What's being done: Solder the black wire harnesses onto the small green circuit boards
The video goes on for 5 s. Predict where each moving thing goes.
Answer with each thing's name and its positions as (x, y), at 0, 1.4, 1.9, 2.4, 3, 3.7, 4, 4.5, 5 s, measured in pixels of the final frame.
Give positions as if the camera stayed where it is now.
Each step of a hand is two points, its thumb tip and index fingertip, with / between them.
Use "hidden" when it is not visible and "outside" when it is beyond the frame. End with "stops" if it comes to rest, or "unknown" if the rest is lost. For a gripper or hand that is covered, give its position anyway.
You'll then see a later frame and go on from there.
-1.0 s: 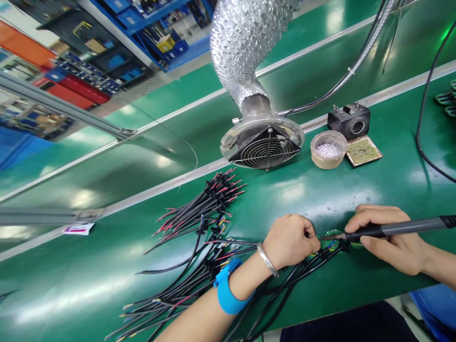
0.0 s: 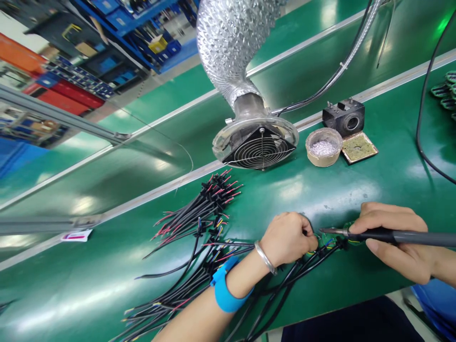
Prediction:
soldering iron: (399, 237) (392, 258) (410, 241) (391, 237) (390, 235) (397, 237) (415, 231) (413, 240) (410, 249)
left hand: (311, 240)/(314, 247) (312, 239)/(314, 240) (312, 242)/(315, 246) (312, 243)/(316, 247) (312, 240)/(317, 245) (313, 240)/(317, 246) (313, 241)/(317, 245) (297, 236)/(301, 232) (198, 207)/(205, 203)
right hand: (368, 241)/(351, 235) (361, 248)/(351, 227) (374, 240)/(363, 231) (365, 241)/(351, 240) (362, 240)/(351, 238) (366, 239)/(356, 236) (378, 229)/(369, 221) unknown

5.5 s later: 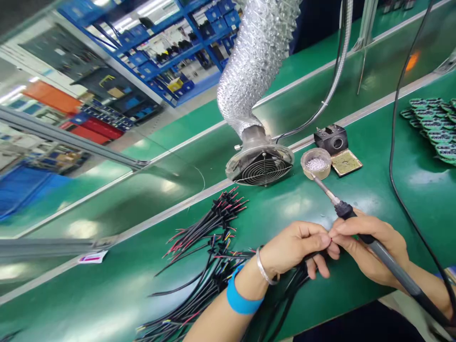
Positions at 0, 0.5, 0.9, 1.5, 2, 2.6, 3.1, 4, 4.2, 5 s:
soldering iron: (378, 249) (376, 238) (398, 244) (403, 239) (403, 239) (412, 250) (422, 244) (402, 263) (397, 264) (409, 240)
black wire harness: (298, 259) (308, 251) (280, 243) (281, 246) (283, 246) (284, 246) (282, 245) (285, 241) (283, 251) (286, 248)
strip of small green circuit boards: (318, 256) (318, 256) (318, 256) (318, 256) (318, 256) (318, 256) (318, 256) (341, 248) stops
left hand: (337, 238)/(333, 250) (326, 219)/(325, 227) (326, 241)/(328, 249) (329, 238)/(328, 247) (329, 239)/(329, 247) (328, 241)/(328, 248) (328, 240)/(331, 244) (334, 247)/(332, 250) (334, 249)/(335, 252) (332, 251)/(335, 254)
right hand: (337, 235)/(337, 233) (338, 229)/(345, 207) (370, 235)/(359, 215) (377, 243)/(366, 235) (378, 240)/(365, 235) (386, 250)/(370, 240) (392, 241)/(378, 234) (374, 254)/(364, 234) (371, 254)/(361, 234) (385, 249)/(372, 245)

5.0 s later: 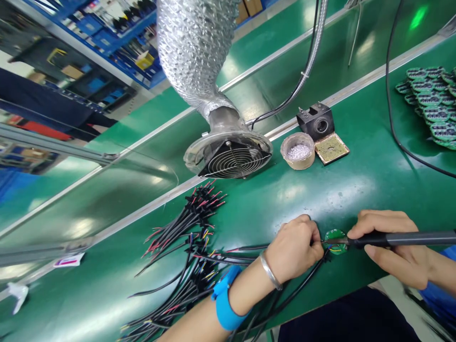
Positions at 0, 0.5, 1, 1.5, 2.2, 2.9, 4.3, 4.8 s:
soldering iron: (393, 238) (391, 235) (390, 233) (413, 235) (396, 244) (424, 238) hidden (359, 249)
black wire harness: (265, 246) (265, 245) (265, 241) (264, 242) (265, 243) (265, 243) (250, 259) (250, 259)
black wire harness: hidden hidden hidden hidden hidden hidden (188, 244) (170, 260)
strip of small green circuit boards: (322, 245) (322, 245) (322, 245) (322, 245) (322, 245) (322, 245) hidden (299, 256)
left hand: (314, 246)/(318, 248) (314, 246)/(318, 250) (314, 246)/(317, 251) (314, 245)/(317, 251) (313, 244)/(318, 250) (314, 245)/(317, 249) (181, 239)/(196, 234) (177, 255)/(183, 246)
right hand: (367, 247)/(353, 243) (365, 243)/(353, 239) (364, 240)/(353, 239) (380, 236)/(366, 230) (367, 248)/(354, 240) (387, 235)/(374, 228) unknown

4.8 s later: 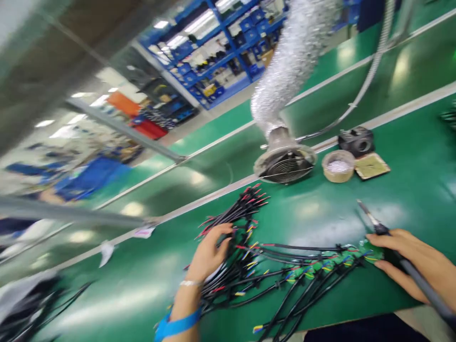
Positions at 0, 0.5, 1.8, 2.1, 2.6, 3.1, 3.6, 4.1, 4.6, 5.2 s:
soldering iron: (405, 264) (439, 261) (453, 263) (441, 255) (441, 275) outside outside outside outside outside
black wire harness: (224, 241) (345, 247) (350, 251) (349, 239) (328, 251) (317, 245) stops
strip of small green circuit boards: (335, 263) (365, 255) stops
left hand: (229, 238)/(233, 233) (366, 253)/(379, 247) (410, 249)/(387, 251) (386, 230)/(379, 232) (373, 241)/(372, 247) (371, 244)/(371, 249) (370, 243)/(370, 249) (369, 243)/(370, 249) (370, 244)/(370, 249) (374, 252)/(377, 256)
right hand: (381, 262)/(372, 243) (387, 243)/(393, 227) (398, 242)/(402, 232) (394, 229)/(403, 212) (393, 249)/(399, 242) (438, 248)/(426, 240) (435, 248)/(426, 244) (436, 251)/(424, 245) (450, 255)/(436, 245) (455, 256)/(443, 245)

